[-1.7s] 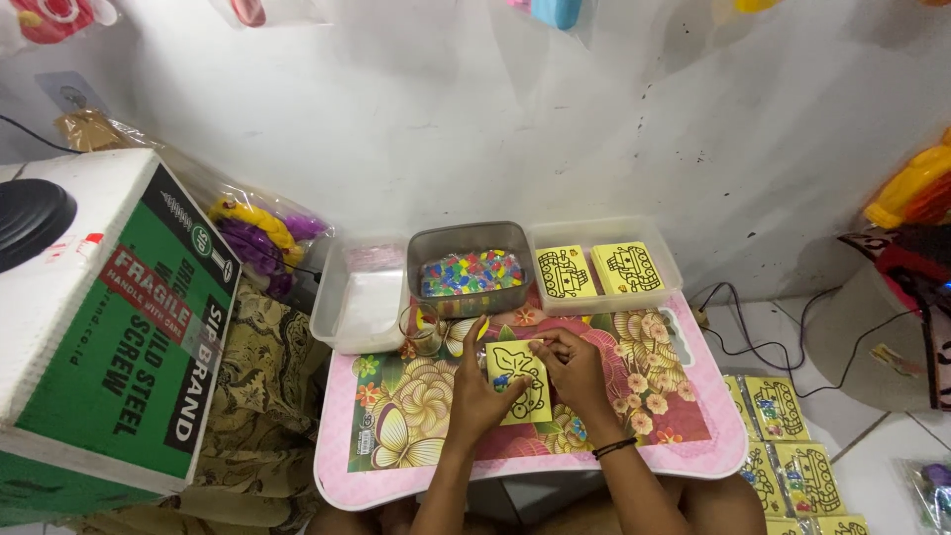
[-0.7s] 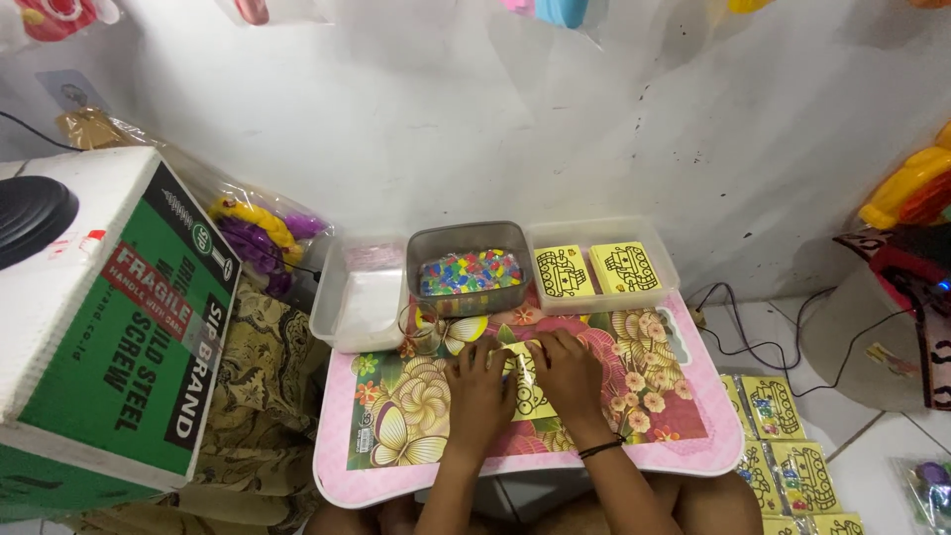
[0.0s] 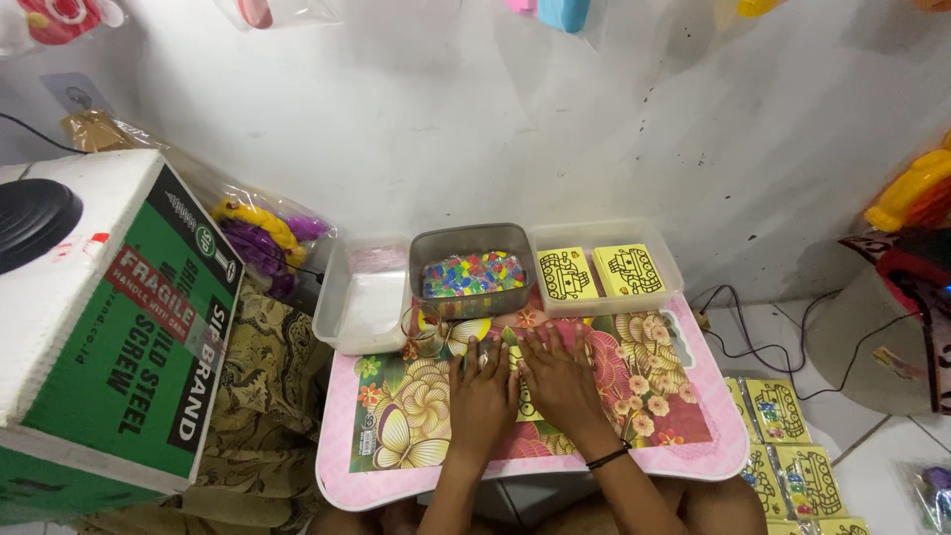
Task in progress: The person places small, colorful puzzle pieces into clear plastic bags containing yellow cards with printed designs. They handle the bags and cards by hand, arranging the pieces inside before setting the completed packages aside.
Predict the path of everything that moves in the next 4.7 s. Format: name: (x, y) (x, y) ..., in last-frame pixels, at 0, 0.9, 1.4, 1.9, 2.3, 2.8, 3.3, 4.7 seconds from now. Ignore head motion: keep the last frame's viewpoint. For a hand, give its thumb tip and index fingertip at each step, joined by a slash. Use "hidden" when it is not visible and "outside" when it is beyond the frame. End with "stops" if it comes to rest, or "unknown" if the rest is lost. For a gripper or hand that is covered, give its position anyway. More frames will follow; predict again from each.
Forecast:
bagged yellow fish card with colorful pieces: (525, 383) (522, 385) (522, 386) (515, 387) (598, 381) (898, 426) (899, 469) (821, 442)
left hand: (514, 371)/(503, 345) (493, 358)/(484, 347) (492, 355)/(482, 343) (490, 352)/(479, 342) (483, 353)/(481, 344) (504, 352)/(505, 340) (507, 347)/(501, 340) (468, 356)/(458, 351)
right hand: (521, 365)/(522, 335) (518, 367)/(529, 330) (543, 357)/(560, 311) (539, 368)/(536, 358) (621, 358)/(617, 348) (940, 407)/(938, 397) (925, 446)/(924, 439) (810, 444)/(846, 416)

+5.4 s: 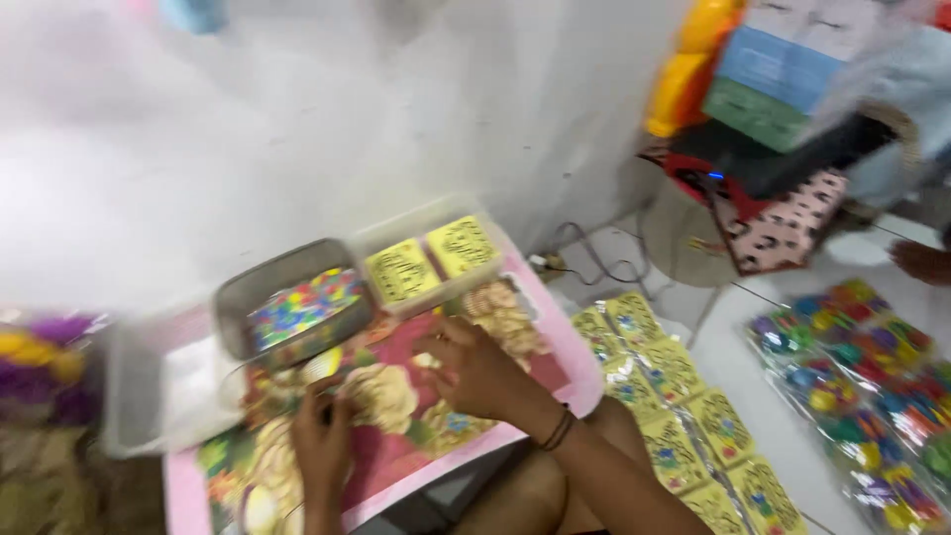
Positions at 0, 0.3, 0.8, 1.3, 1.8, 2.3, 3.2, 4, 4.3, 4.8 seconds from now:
clear plastic bag: hidden hidden hidden (199, 383) (216, 375) (172, 377) (356, 401) (379, 408) (372, 402) (375, 414)
left hand: (342, 396)/(342, 382) (332, 395)/(332, 383) (259, 410)/(241, 397) (200, 411)/(198, 395) (221, 411)/(221, 402) (161, 387)/(156, 375) (332, 434)/(331, 415) (364, 418)/(368, 417) (353, 415)/(362, 423) (354, 424)/(362, 426)
right hand: (429, 369)/(418, 342) (354, 388)/(357, 378) (365, 384)/(376, 383) (385, 385)/(394, 382) (384, 389)/(393, 383) (379, 392)/(388, 386) (415, 365)/(379, 377) (402, 380)/(400, 382) stops

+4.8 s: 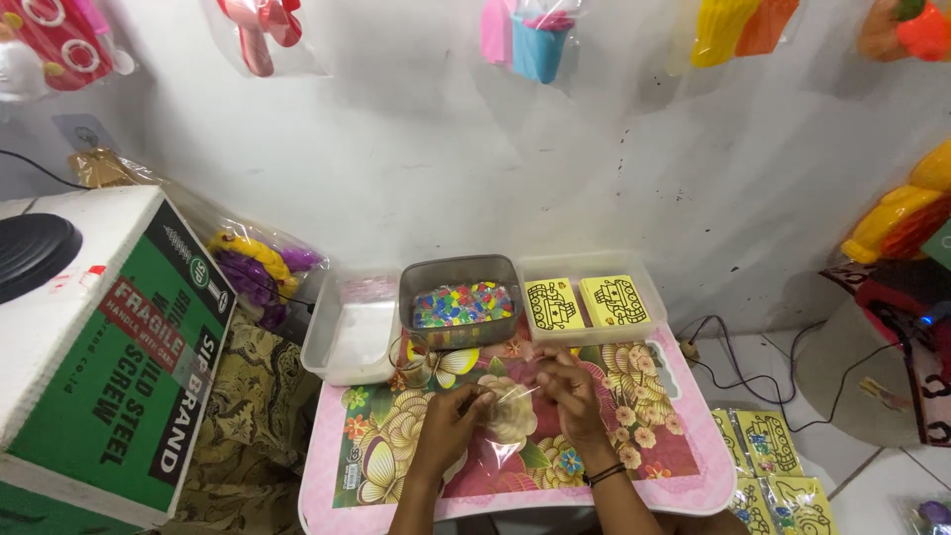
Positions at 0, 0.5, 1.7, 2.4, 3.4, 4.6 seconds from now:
clear plastic bag: (510, 395) (505, 394) (509, 385) (502, 377) (503, 369) (510, 369)
yellow card with tank drawing: (612, 300) (612, 300) (612, 300) (612, 300) (637, 297) (593, 351)
left hand: (490, 396)/(492, 401) (470, 382)/(482, 370) (480, 387)/(488, 391) (473, 382)/(485, 388) stops
right hand: (541, 377)/(532, 377) (536, 375)/(523, 376) (551, 361)/(531, 372) (614, 340)/(600, 347) (604, 297)/(603, 294) (607, 354)/(627, 321)

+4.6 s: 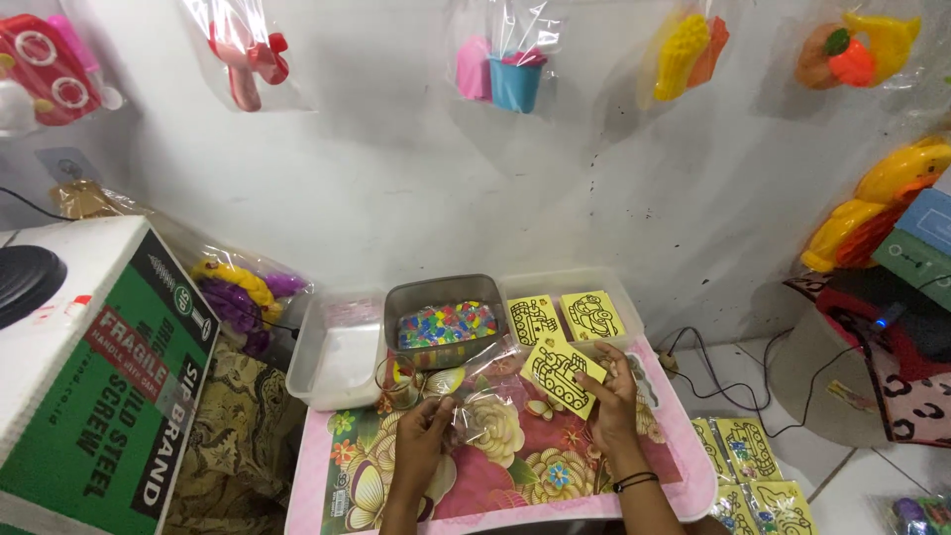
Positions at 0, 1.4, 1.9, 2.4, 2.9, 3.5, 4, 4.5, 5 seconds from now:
clear plastic bag: (486, 394) (497, 411) (502, 411) (508, 411) (510, 406) (513, 406) (507, 414) stops
yellow card with tank drawing: (563, 373) (557, 397) (551, 398) (536, 401) (514, 401) (508, 405) (499, 414) (495, 416) (483, 421)
left hand: (448, 402)/(461, 409) (465, 411)/(472, 416) (469, 415)/(475, 412) (456, 405)/(472, 420) (461, 406)/(474, 418) (473, 419)/(473, 416) stops
right hand: (578, 375)/(596, 342) (572, 386)/(576, 356) (546, 399)/(561, 357) (550, 397)/(566, 353) (549, 397)/(561, 354) (550, 398)/(556, 356) (546, 407)/(547, 363) (544, 411)/(541, 371) (535, 425)/(525, 391)

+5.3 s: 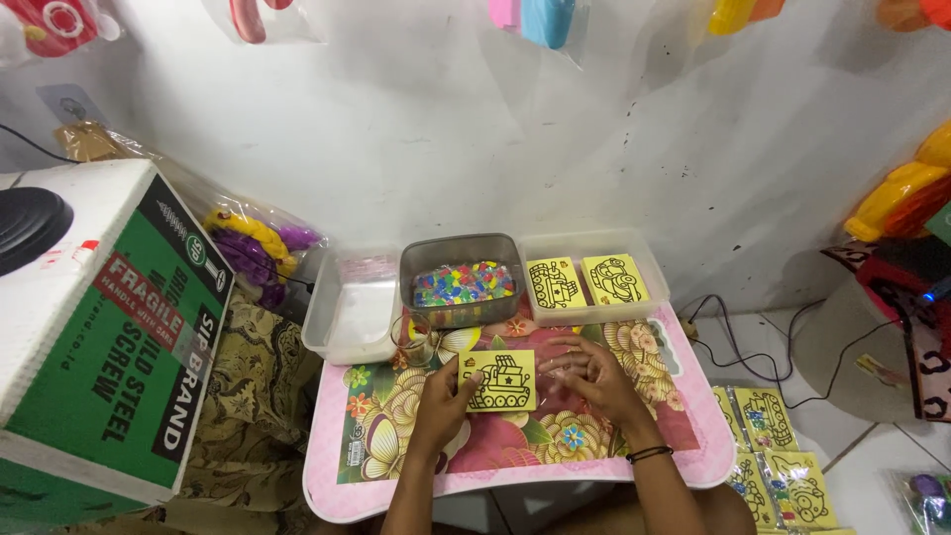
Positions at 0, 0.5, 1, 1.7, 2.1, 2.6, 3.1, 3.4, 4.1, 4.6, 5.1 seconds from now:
clear plastic bag: (520, 379) (520, 370) (517, 364) (512, 361) (505, 359) (509, 356) (508, 357) (508, 359) (511, 361) (511, 365) (514, 377)
yellow card with tank drawing: (498, 380) (496, 373) (493, 369) (491, 366) (488, 362) (490, 360) (486, 362) (487, 364) (492, 365) (493, 368) (495, 376)
small packet of colorful pieces: hidden hidden hidden hidden (441, 273) (456, 266) (583, 338) (554, 351) (504, 354) (494, 356) (490, 363)
left hand: (480, 373)/(485, 357) (477, 369)/(481, 357) (473, 365)/(478, 354) (472, 359)/(478, 348) (469, 354)/(475, 347) (469, 351)/(476, 344) (468, 357)/(473, 344) (468, 359)/(473, 345) (473, 360)/(477, 346) (477, 363)/(479, 345) (487, 370)/(482, 355)
right hand: (559, 376)/(550, 344) (568, 359)/(568, 337) (586, 343)/(588, 331) (464, 273)/(458, 264) (463, 275)/(439, 271) (467, 260)/(462, 252) (602, 336)/(596, 329) (571, 343)/(564, 333) (520, 350)/(529, 322) (508, 351)/(512, 351) (511, 361)/(516, 354)

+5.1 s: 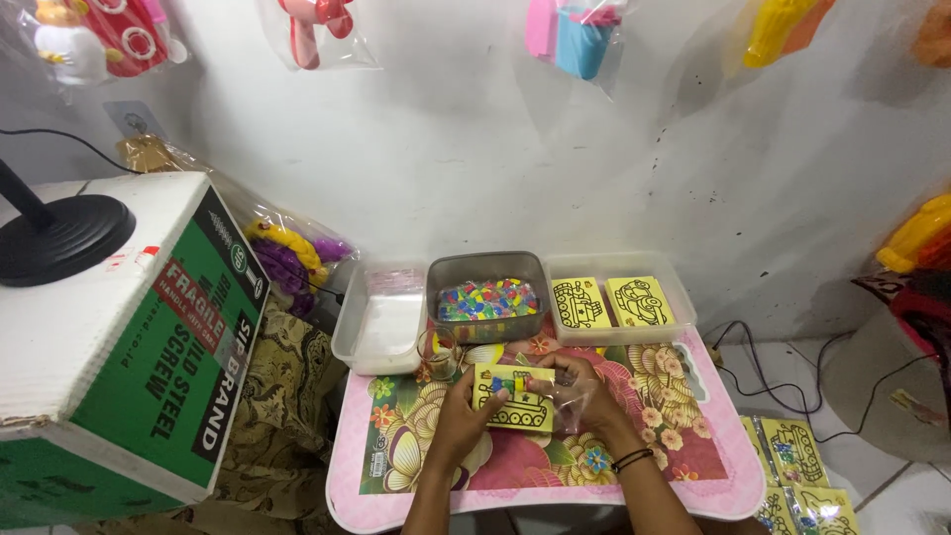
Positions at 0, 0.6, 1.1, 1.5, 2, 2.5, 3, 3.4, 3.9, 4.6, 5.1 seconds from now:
clear plastic bag: (533, 400) (542, 395) (544, 397) (545, 396) (544, 395) (544, 395) (536, 379) (533, 378) (514, 400) (514, 395) (527, 389)
small packet of colorful pieces: (510, 385) (514, 374) (513, 376) (514, 377) (513, 374) (510, 374) (499, 365) (496, 363) hidden hidden (489, 366)
left hand: (507, 392)/(502, 376) (506, 386)/(510, 371) (501, 381)/(512, 380) (501, 382)/(513, 379) (502, 381)/(514, 382) (502, 381)/(512, 384) (486, 371)/(501, 370) stops
right hand: (531, 384)/(536, 376) (533, 380)/(532, 377) (532, 379)/(532, 378) (534, 380)/(533, 376) (533, 380)/(534, 379) (538, 370)/(534, 375) (585, 348)/(565, 352) (616, 341)/(610, 355) (464, 358)/(443, 340) (457, 356)/(444, 352) (474, 329)/(468, 329)

